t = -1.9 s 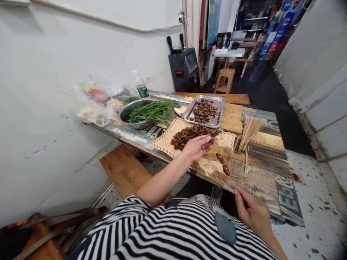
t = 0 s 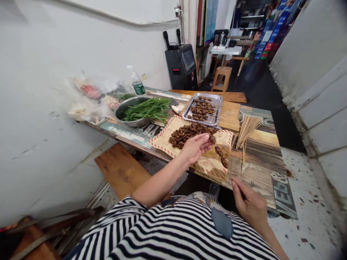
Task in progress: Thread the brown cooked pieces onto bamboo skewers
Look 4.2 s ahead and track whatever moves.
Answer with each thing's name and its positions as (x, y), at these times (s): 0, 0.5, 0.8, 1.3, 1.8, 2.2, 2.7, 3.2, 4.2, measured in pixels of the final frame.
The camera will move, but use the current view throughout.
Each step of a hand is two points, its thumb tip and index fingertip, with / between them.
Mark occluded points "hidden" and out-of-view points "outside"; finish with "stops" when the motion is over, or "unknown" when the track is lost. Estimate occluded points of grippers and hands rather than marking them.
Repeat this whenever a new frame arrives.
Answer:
left hand: (208, 137)/(209, 136) (211, 140)/(211, 139) (208, 139)/(210, 139) (208, 140)/(209, 139) (208, 139)/(208, 139) (206, 136)/(212, 136) (219, 155)/(223, 151) (218, 153)/(220, 151) (216, 149)/(217, 147)

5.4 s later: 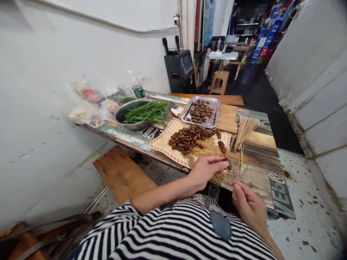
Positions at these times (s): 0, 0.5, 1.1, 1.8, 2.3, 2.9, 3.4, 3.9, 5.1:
bamboo skewer with brown cooked pieces: (225, 156) (222, 157) (220, 157) (219, 157) (221, 156) (219, 158) (217, 159) (218, 156) (218, 151)
left hand: (229, 164)/(229, 161) (226, 163)/(226, 160) (223, 162)/(223, 160) (222, 162)/(221, 160) (223, 161)/(224, 160) (208, 144)/(207, 140) (208, 144)/(206, 141) (204, 144)/(205, 141) (208, 148)/(207, 145)
right hand: (235, 188)/(228, 182) (234, 187)/(229, 181) (232, 189)/(228, 181) (233, 190)/(228, 183) (235, 189)/(230, 180) (235, 190)/(231, 182) (233, 191)/(227, 182) (232, 189)/(227, 182) (228, 175)/(225, 169)

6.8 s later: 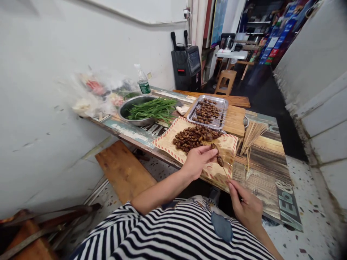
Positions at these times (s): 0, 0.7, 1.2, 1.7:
bamboo skewer with brown cooked pieces: (219, 157) (217, 160) (222, 132) (209, 115)
left hand: (218, 152)/(219, 151) (215, 148)/(215, 150) (200, 142)/(201, 138) (187, 142)/(189, 137)
right hand: (230, 188)/(228, 181) (229, 189)/(226, 182) (236, 151)/(234, 148) (215, 120)/(218, 119)

